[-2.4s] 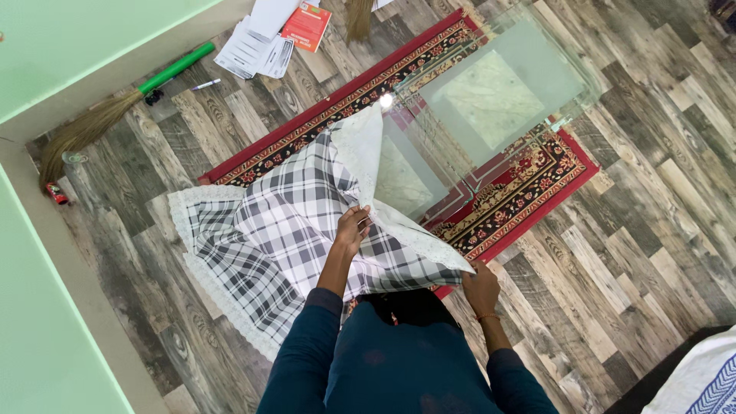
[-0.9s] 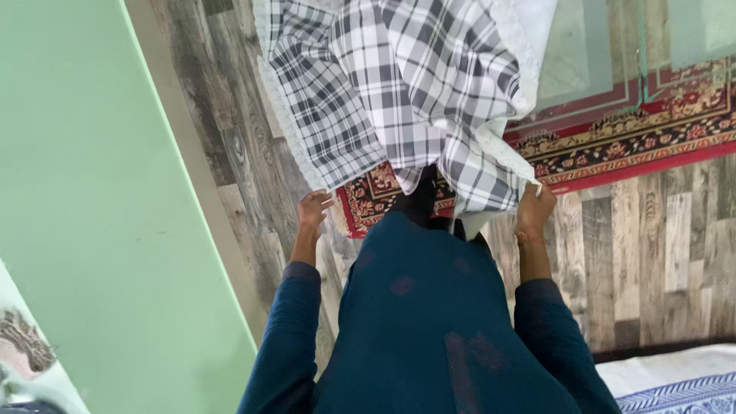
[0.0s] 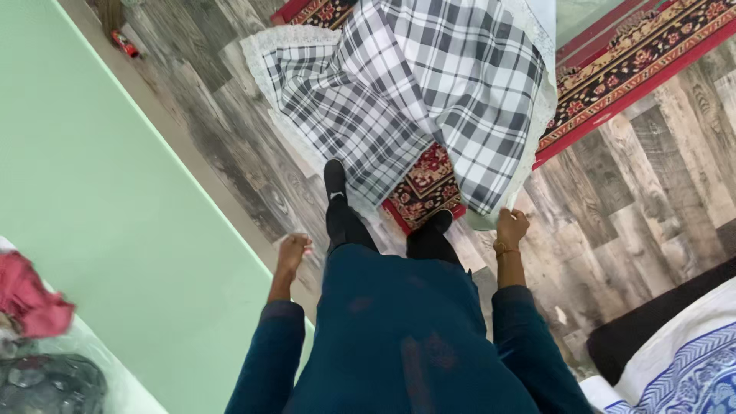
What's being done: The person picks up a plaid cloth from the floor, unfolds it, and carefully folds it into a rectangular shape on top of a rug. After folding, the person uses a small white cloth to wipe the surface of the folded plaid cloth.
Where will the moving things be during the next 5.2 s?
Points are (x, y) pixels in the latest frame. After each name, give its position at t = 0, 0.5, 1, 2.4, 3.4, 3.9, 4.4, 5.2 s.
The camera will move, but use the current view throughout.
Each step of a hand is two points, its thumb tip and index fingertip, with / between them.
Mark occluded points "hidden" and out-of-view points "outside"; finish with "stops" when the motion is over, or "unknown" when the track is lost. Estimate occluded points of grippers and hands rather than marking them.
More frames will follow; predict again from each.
gray and white plaid tablecloth: (408, 92) (393, 66) (406, 58) (475, 36) outside outside outside outside
left hand: (307, 232)/(310, 233) (206, 169)/(212, 170) (276, 117)/(282, 116) (605, 120)/(566, 136) (649, 26)/(638, 23) outside outside outside
right hand: (504, 200)/(505, 203) (454, 196)/(453, 203) (475, 207)/(478, 206) (624, 146)/(623, 131) outside outside outside outside

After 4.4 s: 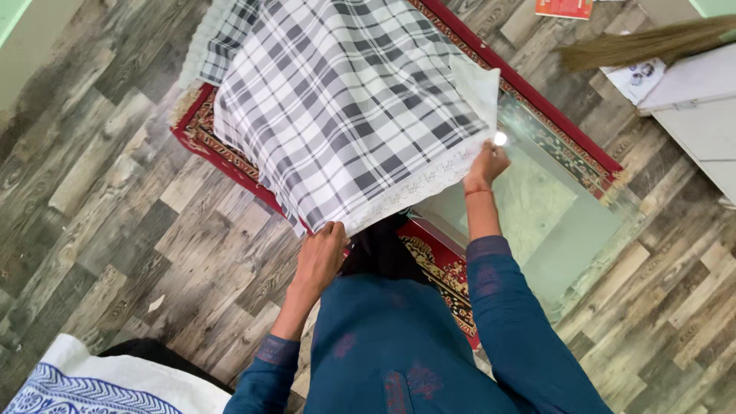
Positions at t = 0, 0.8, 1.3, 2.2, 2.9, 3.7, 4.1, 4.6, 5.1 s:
gray and white plaid tablecloth: (339, 98) (352, 102) (387, 140) (377, 136) (409, 131) (412, 182) (455, 196) (483, 203) (514, 219)
left hand: (346, 242)/(339, 238) (384, 264)/(388, 256) (469, 302)/(463, 303) (436, 320)/(426, 323) (492, 297)/(482, 295) (458, 342)/(449, 337) (495, 342)/(490, 340) (539, 353)/(532, 352) (545, 349)/(544, 347)
right hand: (488, 135)/(484, 142) (425, 195)/(411, 205) (552, 182)/(548, 186) (492, 198)/(491, 199) (611, 121)/(606, 134) (579, 223)/(581, 225) (623, 226)/(624, 226) (663, 250)/(658, 250) (686, 247)/(686, 248)

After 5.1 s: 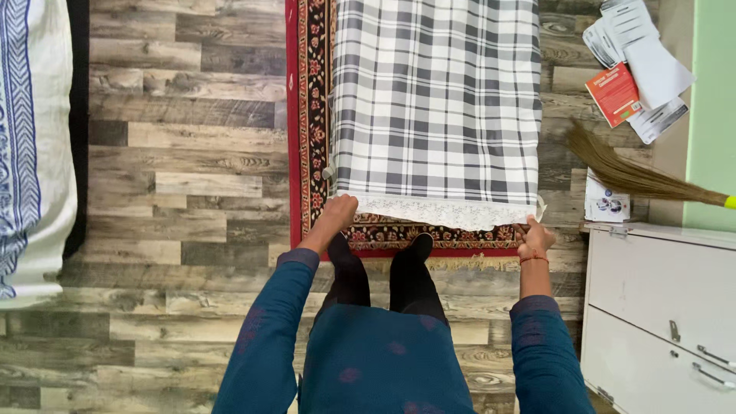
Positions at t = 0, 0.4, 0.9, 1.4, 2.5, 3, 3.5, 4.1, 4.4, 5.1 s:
gray and white plaid tablecloth: (437, 80) (458, 120) (453, 126) (442, 123) (437, 117) (432, 136) (431, 147) (450, 107) (454, 56) (454, 56)
left hand: (347, 210)/(348, 209) (386, 257)/(387, 251) (386, 278)/(376, 273) (390, 241)/(378, 239) (381, 255)/(375, 254) (383, 263)/(364, 253) (378, 216)/(373, 224) (305, 223)/(302, 225) (232, 147)/(229, 146) outside
right hand: (529, 213)/(528, 219) (557, 236)/(550, 239) (542, 260)/(533, 261) (517, 240)/(511, 240) (514, 235)/(511, 240) (516, 251)/(513, 255) (517, 215)/(508, 219) (477, 202)/(497, 199) (345, 159)/(355, 161) outside

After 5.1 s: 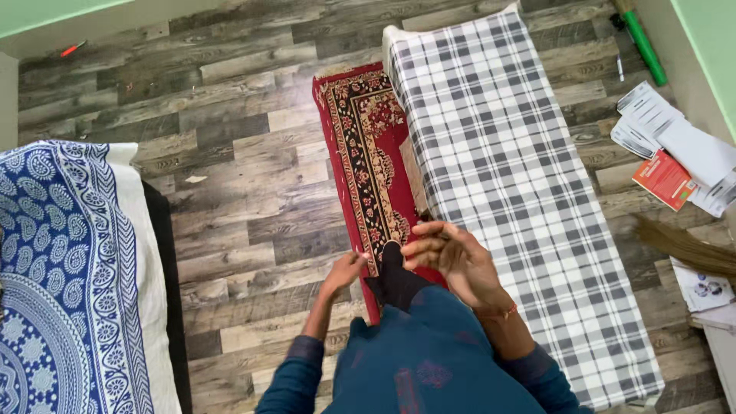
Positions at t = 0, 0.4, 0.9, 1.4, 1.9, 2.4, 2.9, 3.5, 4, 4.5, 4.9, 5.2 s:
gray and white plaid tablecloth: (517, 207) (517, 207) (517, 207) (517, 207) (517, 207) (523, 63) (503, 76) (496, 70) (493, 62) stops
left hand: (370, 252)/(366, 258) (309, 108)/(346, 104) outside outside outside (506, 13)/(513, 21) (497, 10)/(499, 17) (496, 7)/(498, 11) outside/(500, 7) outside outside outside
right hand: (452, 222)/(414, 231) (290, 108)/(282, 86) outside outside/(438, 6) (430, 46)/(427, 58) (439, 13)/(424, 29) (395, 33)/(396, 28) (386, 28)/(385, 33) (394, 1)/(393, 4) outside outside outside

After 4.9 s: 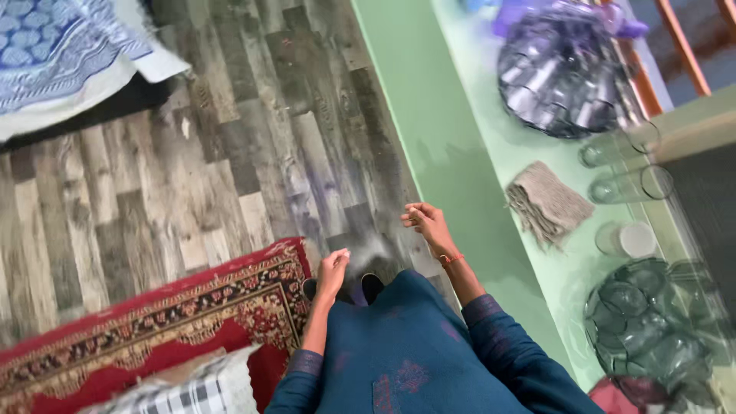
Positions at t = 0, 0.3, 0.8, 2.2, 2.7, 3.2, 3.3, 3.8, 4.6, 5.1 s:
small beige woven rag: (549, 204) (549, 204) (530, 208) outside outside (209, 397) outside (150, 379) outside outside
left hand: (347, 255)/(347, 251) (391, 218)/(395, 217) (452, 153)/(453, 155) outside outside outside outside outside outside outside
right hand: (412, 211)/(405, 209) (496, 214)/(495, 211) (527, 210)/(538, 205) outside outside (227, 408)/(221, 390) outside (169, 373)/(167, 365) outside outside

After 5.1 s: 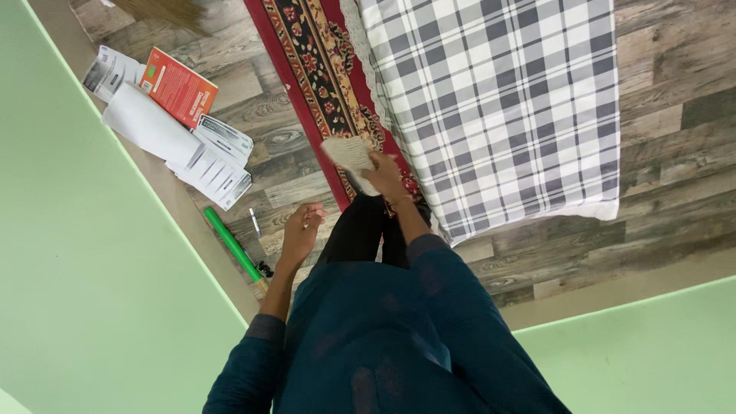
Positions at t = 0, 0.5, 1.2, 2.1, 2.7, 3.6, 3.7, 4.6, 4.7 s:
small beige woven rag: (352, 161) (523, 196) (372, 134) (456, 70) (588, 139) (366, 6) outside outside outside
left hand: (317, 214)/(321, 206) (332, 206)/(334, 201) (315, 198)/(318, 192) (345, 80)/(346, 81) (372, 64)/(367, 63) (312, 44)/(307, 48) (314, 40)/(310, 43) outside outside
right hand: (360, 172)/(365, 154) (516, 199)/(522, 205) (389, 142)/(395, 129) (433, 85)/(449, 71) (580, 147)/(590, 149) (378, 19)/(380, 15) (462, 15)/(465, 6) outside outside

